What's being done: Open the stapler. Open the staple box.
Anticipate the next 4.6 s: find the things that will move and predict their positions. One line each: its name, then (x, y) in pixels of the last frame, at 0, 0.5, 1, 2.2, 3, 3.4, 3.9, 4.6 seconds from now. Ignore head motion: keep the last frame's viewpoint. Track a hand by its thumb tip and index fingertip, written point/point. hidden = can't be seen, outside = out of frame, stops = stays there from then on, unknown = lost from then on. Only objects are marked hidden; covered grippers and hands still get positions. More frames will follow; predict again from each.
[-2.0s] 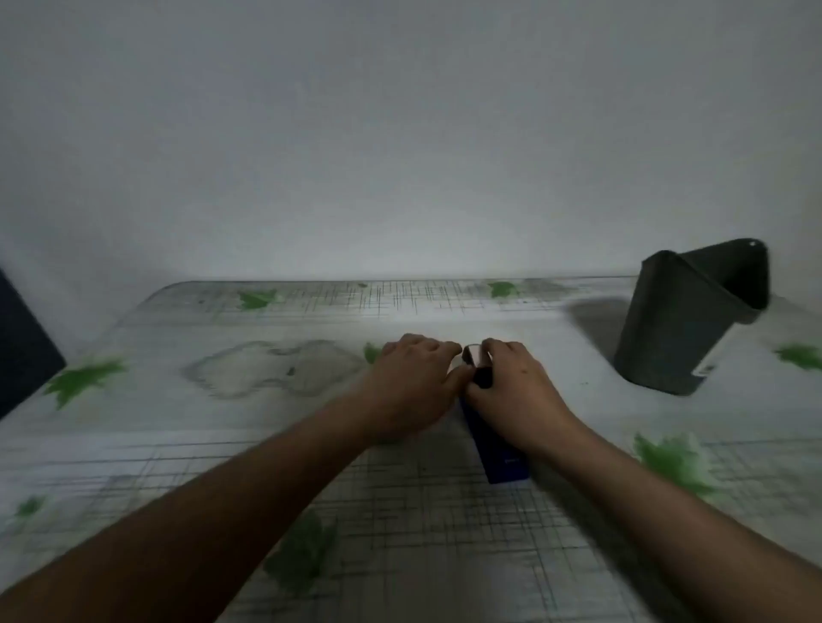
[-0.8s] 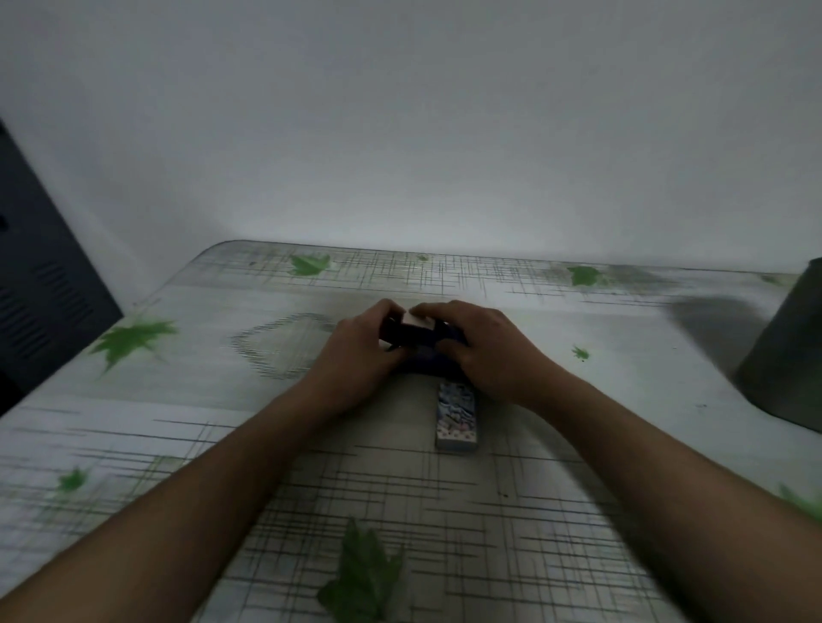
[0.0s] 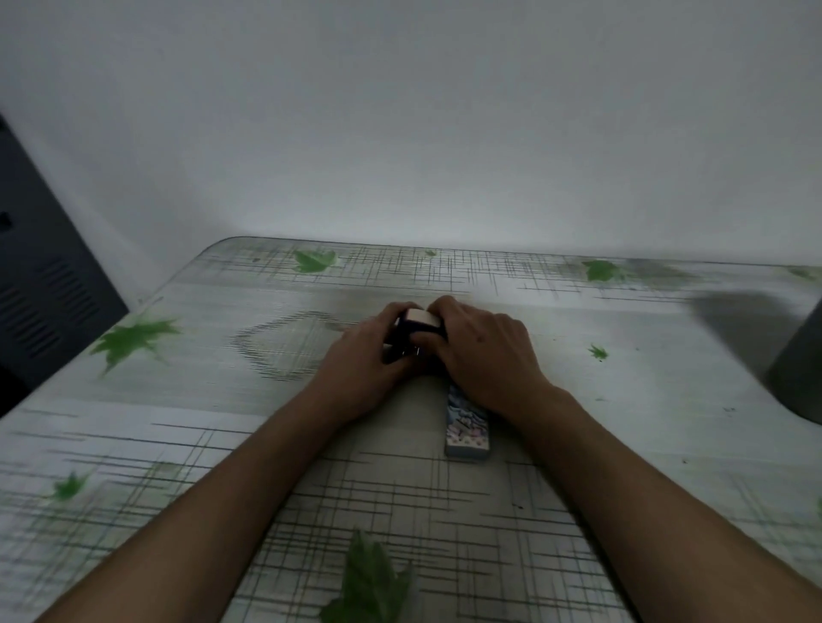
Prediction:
blue stapler: (428, 342) (433, 350) (475, 355) (513, 361) stops
small patterned staple box: (466, 425) (466, 425) (466, 425) (466, 425) (466, 417) (464, 405) (469, 401) (466, 396)
left hand: (432, 351)/(422, 306) (428, 356)/(415, 323) (427, 362)/(421, 334) (412, 361)/(410, 330) (448, 384)/(456, 364) (447, 402)/(454, 372) (453, 418)/(454, 372) (457, 425)/(451, 374)
right hand: (413, 328)/(433, 317) (423, 308)/(444, 306) (475, 279)/(497, 226) (590, 350)/(644, 360) (442, 409)/(476, 378) (453, 425)/(461, 366) (484, 426)/(479, 376) (483, 420)/(495, 394)

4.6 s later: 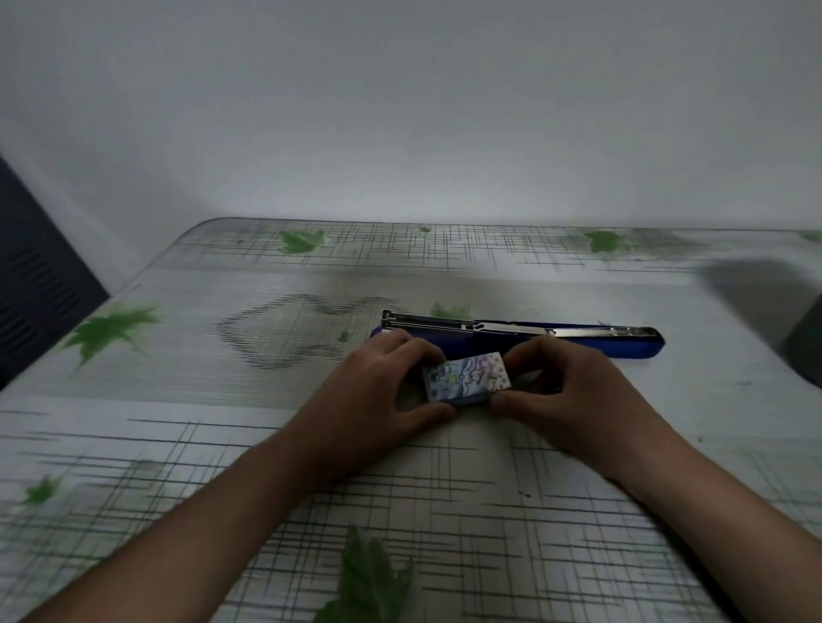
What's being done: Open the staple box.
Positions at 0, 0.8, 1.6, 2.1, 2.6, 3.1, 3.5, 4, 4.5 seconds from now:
small patterned staple box: (466, 379) (480, 385) (483, 392) (487, 392) (487, 393) (484, 394) (481, 395) (454, 398) (454, 398)
short strip of staples: hidden hidden (450, 390) (451, 390) (452, 391) (453, 392) (454, 373) (465, 374) (473, 369)
left hand: (458, 411)/(450, 356) (466, 421)/(462, 360) (451, 414)/(449, 368) (459, 385)/(461, 378) (454, 390)/(455, 378) (453, 379)/(447, 373) (450, 361)/(445, 361) (464, 374)/(464, 369) (466, 389)/(474, 364)
right hand: (485, 404)/(498, 376) (475, 411)/(475, 353) (492, 412)/(486, 369) (494, 414)/(487, 372) (492, 414)/(488, 373) (491, 416)/(485, 371) (477, 404)/(483, 355) (464, 395)/(473, 362) (478, 373)/(476, 370)

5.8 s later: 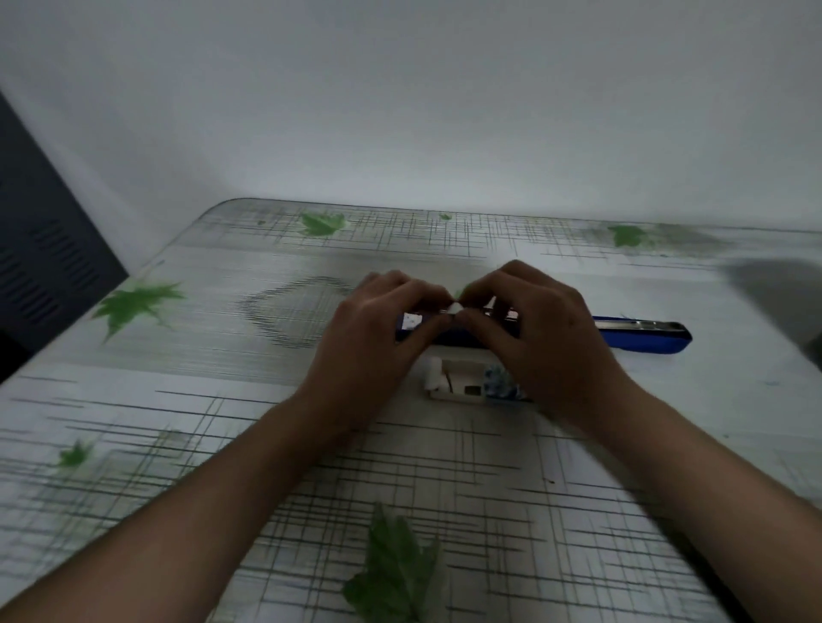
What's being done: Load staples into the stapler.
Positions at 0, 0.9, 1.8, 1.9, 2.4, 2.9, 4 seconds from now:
short strip of staples: (455, 308) (428, 301) (421, 304) (422, 300) (412, 306) hidden hidden
left hand: (449, 316)/(447, 299) (420, 307)/(426, 292) (419, 305)/(426, 292) (419, 309)/(426, 290) (418, 312)/(416, 289) (418, 311)/(416, 289) (440, 317)/(439, 299)
right hand: (457, 311)/(461, 302) (428, 299)/(431, 294) (421, 300)/(429, 293) (422, 300)/(427, 292) (420, 300)/(414, 289) (423, 308)/(430, 299) (444, 319)/(447, 303)

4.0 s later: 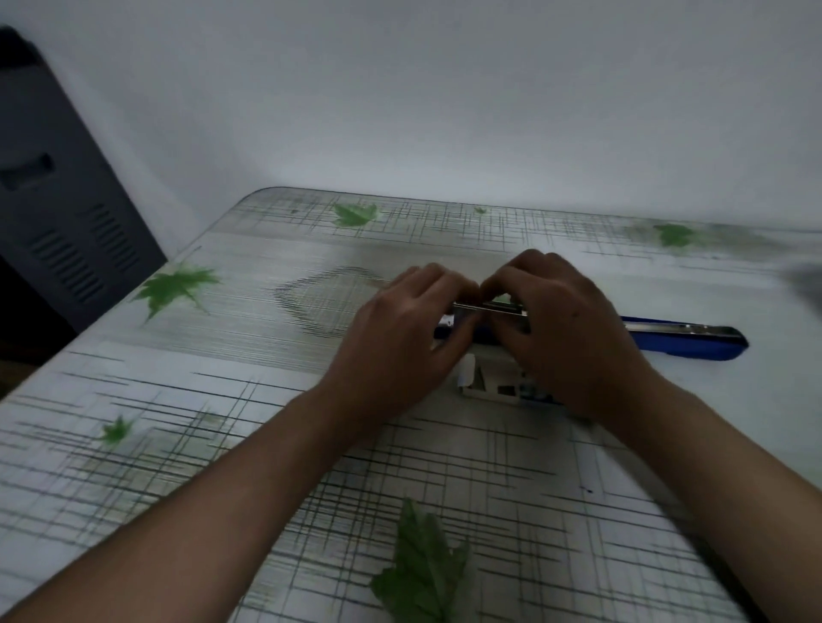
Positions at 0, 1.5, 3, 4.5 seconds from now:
short strip of staples: hidden (485, 379) (485, 342) (471, 284)
left hand: (477, 312)/(476, 294) (485, 388)/(475, 353) (497, 360)/(487, 343) (465, 292)/(465, 273)
right hand: (479, 315)/(483, 298) (478, 370)/(483, 361) (488, 345)/(494, 334) (473, 286)/(480, 279)

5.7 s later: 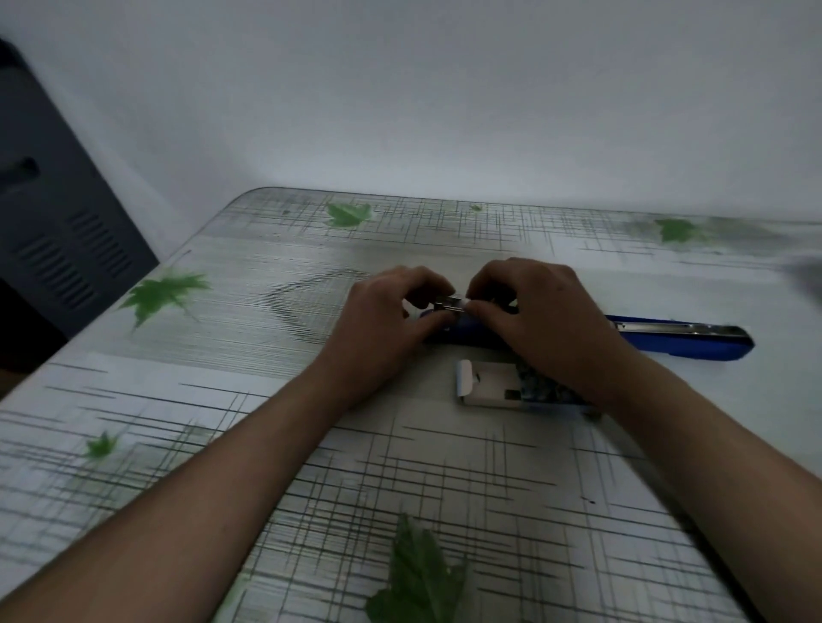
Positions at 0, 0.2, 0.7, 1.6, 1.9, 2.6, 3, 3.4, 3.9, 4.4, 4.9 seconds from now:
small patterned staple box: (519, 385) (519, 385) (519, 385) (519, 385) (519, 385) (519, 385) (497, 387) (494, 384) (491, 384) (530, 390) (530, 390)
short strip of staples: (511, 394) (511, 394) (511, 394) (511, 394) (511, 394) (511, 394) hidden hidden hidden (488, 339) (477, 340)
left hand: (452, 310)/(451, 288) (455, 310)/(452, 287) (454, 311)/(449, 290) (451, 311)/(450, 287) (450, 313)/(447, 286) (470, 329)/(473, 306) (501, 408)/(492, 347) (488, 400)/(484, 357) (491, 401)/(487, 356) (497, 356)/(485, 335) (487, 351)/(474, 335)
right hand: (463, 300)/(467, 294) (462, 301)/(464, 295) (465, 307)/(463, 301) (474, 313)/(477, 307) (475, 313)/(473, 306) (478, 331)/(483, 315) (486, 385)/(490, 375) (493, 384)/(496, 375) (491, 370)/(499, 373) (484, 331)/(495, 335) (476, 335)/(480, 329)

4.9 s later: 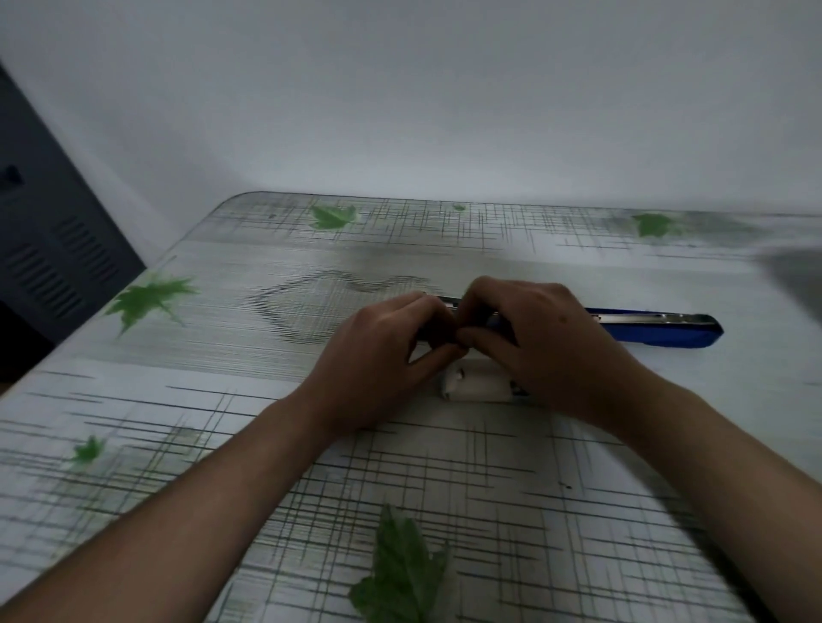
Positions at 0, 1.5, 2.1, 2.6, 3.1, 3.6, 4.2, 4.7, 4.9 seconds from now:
short strip of staples: (457, 335) (462, 315) (460, 294) (463, 300) (462, 303) (458, 304) hidden hidden hidden
left hand: (466, 345)/(454, 330) (458, 325)/(450, 307) (452, 299)/(449, 283) (457, 309)/(456, 294) (455, 311)/(445, 294) (455, 310)/(447, 295) (455, 310)/(446, 292) (453, 310)/(445, 291) (448, 310)/(442, 286)
right hand: (455, 330)/(459, 323) (460, 322)/(462, 306) (462, 294)/(466, 282) (460, 299)/(466, 288) (460, 301)/(463, 294) (461, 302)/(461, 294) (464, 309)/(476, 302) stops

